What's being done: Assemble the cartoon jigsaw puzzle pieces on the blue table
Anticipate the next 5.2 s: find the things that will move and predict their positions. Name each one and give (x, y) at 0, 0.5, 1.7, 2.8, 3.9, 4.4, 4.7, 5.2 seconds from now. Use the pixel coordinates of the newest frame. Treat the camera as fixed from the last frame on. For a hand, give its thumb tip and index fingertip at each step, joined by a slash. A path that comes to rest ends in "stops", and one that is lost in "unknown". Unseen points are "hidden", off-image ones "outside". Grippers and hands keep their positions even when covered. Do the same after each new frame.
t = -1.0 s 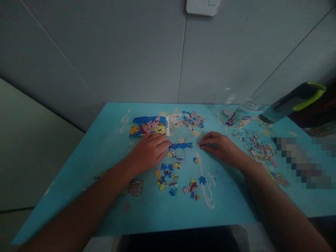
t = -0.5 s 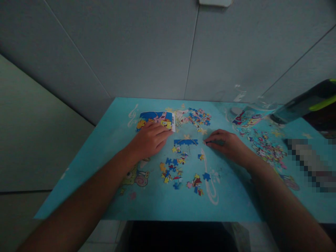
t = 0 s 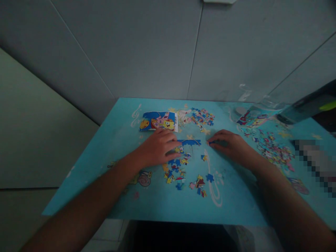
small blue patterned puzzle piece: hidden hidden hidden hidden (180, 137) (203, 143) (202, 143) (205, 143)
left hand: (180, 155)/(181, 146) (181, 155)/(180, 151) (183, 155)/(185, 152) (183, 155)/(181, 155) (180, 140)/(184, 134) (206, 149)/(206, 141) stops

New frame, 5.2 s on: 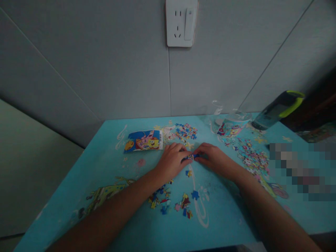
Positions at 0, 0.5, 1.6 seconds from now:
left hand: (192, 162)/(193, 154) (190, 165)/(190, 160) (189, 163)/(191, 162)

